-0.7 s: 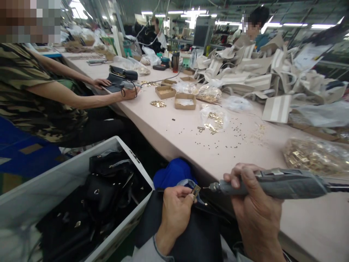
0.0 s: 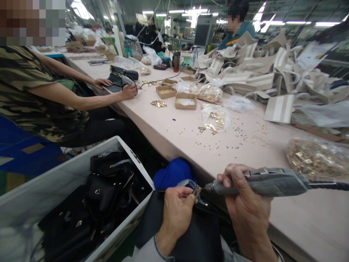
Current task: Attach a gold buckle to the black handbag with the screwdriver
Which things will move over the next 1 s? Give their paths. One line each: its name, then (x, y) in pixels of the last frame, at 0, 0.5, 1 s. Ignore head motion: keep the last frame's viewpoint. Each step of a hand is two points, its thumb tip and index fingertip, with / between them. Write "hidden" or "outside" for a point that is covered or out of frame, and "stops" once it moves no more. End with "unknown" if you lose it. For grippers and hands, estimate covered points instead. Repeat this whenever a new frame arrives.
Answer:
gray electric screwdriver: (259, 183) (255, 186) (238, 190)
right hand: (232, 168)/(236, 174) (226, 170)/(229, 179) (199, 186)/(210, 194)

